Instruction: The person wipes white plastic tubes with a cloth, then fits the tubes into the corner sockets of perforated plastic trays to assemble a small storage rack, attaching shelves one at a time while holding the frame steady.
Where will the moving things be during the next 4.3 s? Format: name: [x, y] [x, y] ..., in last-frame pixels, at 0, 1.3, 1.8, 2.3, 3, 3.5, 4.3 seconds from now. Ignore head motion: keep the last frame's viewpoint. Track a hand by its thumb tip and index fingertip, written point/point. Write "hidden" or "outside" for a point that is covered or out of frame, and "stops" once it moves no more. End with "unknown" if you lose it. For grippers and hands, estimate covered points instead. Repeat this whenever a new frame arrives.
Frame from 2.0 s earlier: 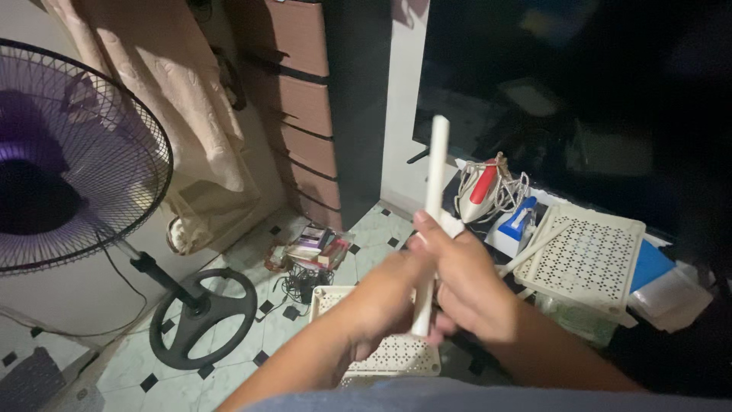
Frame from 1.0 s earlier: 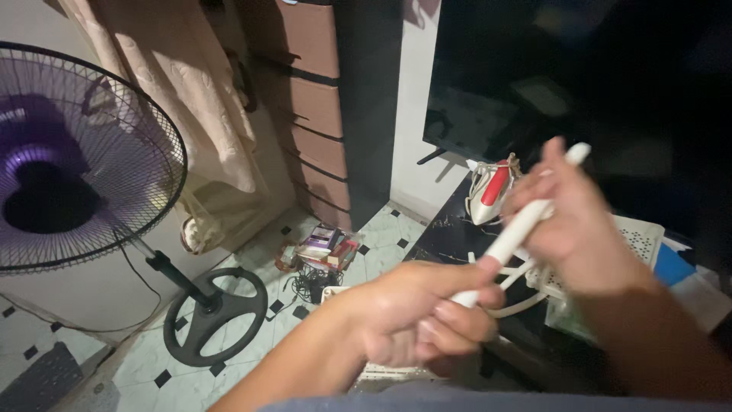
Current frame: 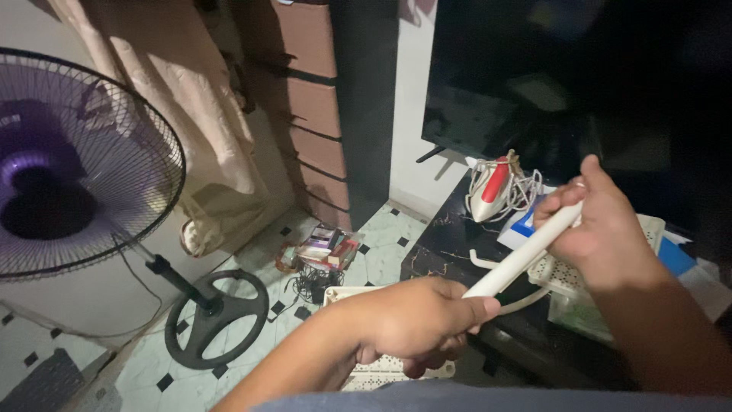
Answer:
white plastic tube: [520, 259] [455, 214] [374, 232] [327, 248] [298, 256] [409, 251] [463, 233]
crumpled white cloth: [575, 217] [454, 199] [395, 243] [383, 282] [433, 262] [446, 239] [509, 231]
left hand: [498, 306]/[469, 336] [440, 258]/[438, 297] [362, 192]/[378, 219] [297, 193]/[308, 217] [308, 202]/[318, 217] [398, 273]/[398, 270] [378, 264]/[385, 286]
right hand: [595, 157]/[581, 185] [464, 160]/[455, 186] [365, 255]/[376, 264] [355, 290]/[365, 305] [426, 251]/[414, 258] [417, 222]/[412, 236] [516, 172]/[516, 193]

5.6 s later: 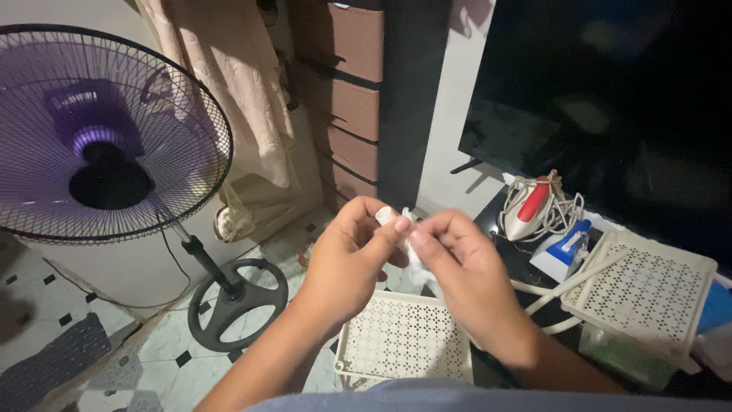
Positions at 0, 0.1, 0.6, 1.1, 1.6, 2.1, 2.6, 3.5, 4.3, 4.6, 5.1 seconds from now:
white plastic tube: [395, 223] [394, 219] [387, 257] [351, 254] [337, 239] [346, 249] [363, 252] [338, 225] [459, 263] [470, 292] [481, 289]
crumpled white cloth: [419, 261] [420, 239] [401, 269] [430, 319] [409, 293] [419, 299] [407, 329] [428, 324] [438, 297] [497, 243] [522, 230]
left hand: [402, 223]/[396, 227] [402, 220]/[400, 225] [352, 193]/[358, 201] [277, 181]/[286, 194] [256, 171]/[280, 183] [387, 264]/[395, 287] [367, 240]/[382, 265] [378, 237]/[385, 260] [446, 313]/[439, 323] [455, 328]/[434, 336] [465, 326]/[439, 337]
right hand: [418, 235]/[410, 233] [419, 244]/[421, 223] [396, 272]/[391, 263] [420, 319]/[416, 313] [401, 301]/[400, 286] [422, 282]/[406, 305] [397, 309]/[399, 312] [427, 302]/[418, 308] [448, 257]/[429, 268] [511, 229]/[495, 240] [543, 210]/[528, 220]

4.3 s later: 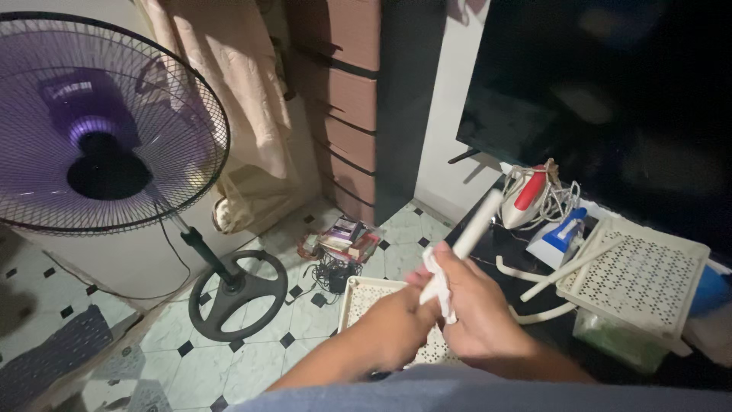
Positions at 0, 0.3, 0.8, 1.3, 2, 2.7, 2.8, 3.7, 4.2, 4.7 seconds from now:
white plastic tube: [457, 252] [467, 281] [478, 277] [404, 240] [441, 257] [427, 276] [442, 284] [388, 284] [575, 274] [581, 262]
crumpled white cloth: [437, 286] [496, 232] [521, 220] [527, 259] [446, 257] [488, 285] [450, 313] [427, 328] [354, 380] outside
left hand: [444, 301]/[438, 311] [454, 316]/[433, 324] [463, 313]/[438, 325] [404, 263]/[400, 290] [426, 301]/[410, 304] [414, 310]/[407, 322] [424, 318]/[418, 328] [370, 274]/[371, 289] [290, 409]/[290, 407] outside
right hand: [447, 246]/[428, 258] [510, 219]/[495, 230] [543, 200]/[527, 210] [535, 245]/[528, 245] [464, 227]/[439, 242] [473, 323]/[458, 313] [437, 313]/[434, 327] [415, 345]/[414, 349] [528, 286]/[520, 273] [532, 270]/[531, 260]

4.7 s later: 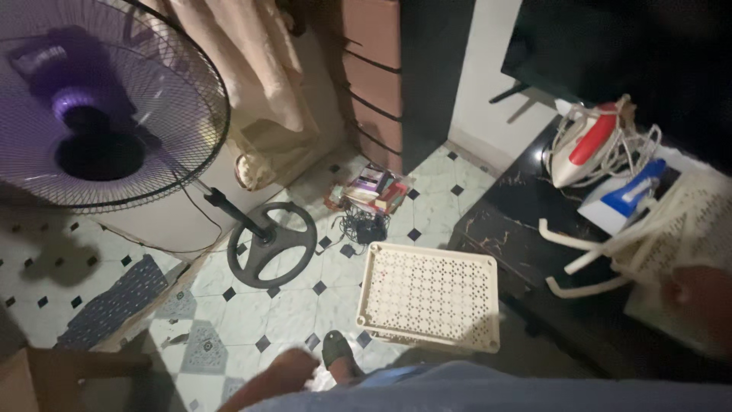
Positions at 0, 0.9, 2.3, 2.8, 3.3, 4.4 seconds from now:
crumpled white cloth: [320, 379] [479, 330] [393, 301] [421, 327] [425, 336] [425, 241]
perforated white plastic tray: [429, 295] [440, 292] [454, 301] [472, 356] hidden [438, 401]
white plastic rack frame with shelves: [412, 341] hidden [375, 358] [346, 326] [320, 347] [323, 360]
white plastic tube: hidden hidden hidden [308, 321] [314, 256] [302, 287]
left hand: [314, 390]/[318, 377] [365, 327]/[359, 313] [387, 311]/[391, 300] [341, 322]/[349, 330] [342, 209]/[347, 188] [408, 256]/[400, 244]
right hand: [576, 232]/[576, 220] [472, 340]/[468, 325] [385, 308]/[393, 297] [412, 329]/[424, 316] [397, 339]/[406, 324] [402, 251]/[410, 244]

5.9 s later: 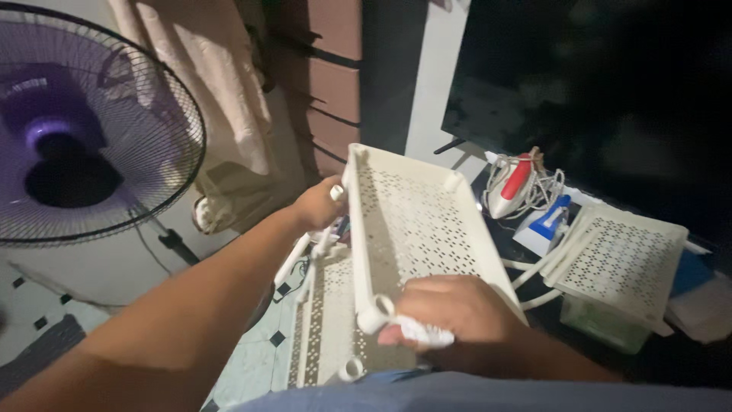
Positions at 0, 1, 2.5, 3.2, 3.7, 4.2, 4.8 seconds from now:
crumpled white cloth: [421, 333] [464, 215] [464, 289] [459, 316] [403, 236] [455, 228] [547, 240]
perforated white plastic tray: [426, 246] [460, 212] [470, 246] [457, 263] [445, 268] [449, 255] [520, 285]
white plastic rack frame with shelves: [332, 315] [347, 293] [365, 331] [336, 327] [340, 317] [330, 325] [351, 319]
white plastic tube: [303, 243] [368, 200] [384, 287] [313, 273] [294, 287] [319, 251] [329, 283]
left hand: [346, 198]/[342, 181] [384, 208]/[384, 197] [416, 296]/[412, 299] [367, 223]/[366, 222] [391, 245]/[381, 247] [349, 256]/[343, 263] [342, 286]/[332, 281]
right hand: [388, 345]/[391, 332] [441, 230]/[447, 218] [427, 282]/[446, 283] [419, 312]/[435, 314] [388, 243]/[403, 241] [429, 226]/[429, 222] [515, 233]/[514, 247]

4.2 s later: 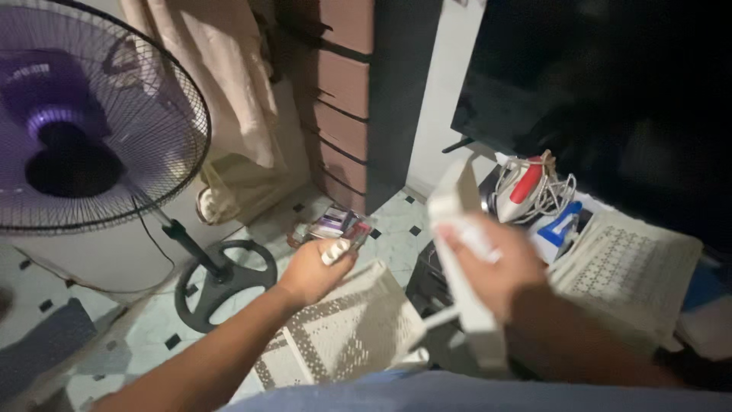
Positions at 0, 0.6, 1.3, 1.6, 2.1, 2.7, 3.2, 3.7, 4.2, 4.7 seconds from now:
crumpled white cloth: [477, 240] [575, 258] [588, 353] [578, 374] [540, 371] [422, 323] [460, 233] [401, 288] [394, 282] [439, 189]
perforated white plastic tray: [469, 269] [543, 304] [556, 366] [548, 377] [515, 356] [449, 250] [436, 228] [464, 196] [465, 222] [482, 270]
white plastic rack frame with shelves: [341, 332] [362, 321] [387, 338] [373, 309] [380, 341] stops
white plastic tube: [332, 254] [339, 284] [383, 330] [386, 318] [375, 379] [337, 326] [311, 315] [323, 316] [330, 320] [320, 333]
left hand: [362, 261]/[355, 267] [352, 288]/[342, 282] [388, 285]/[373, 287] [392, 320]/[385, 319] [407, 325]/[408, 323] [398, 234]/[396, 253] [356, 229]/[366, 239] [372, 195]/[380, 213] [375, 208]/[384, 194] [403, 224]/[417, 212]
right hand: [450, 237]/[449, 232] [541, 249]/[537, 263] [549, 336]/[546, 355] [540, 353]/[529, 361] [502, 353]/[509, 375] [413, 327]/[414, 313] [464, 236]/[447, 214] [385, 300]/[372, 280] [384, 281]/[382, 272] [435, 190]/[429, 184]

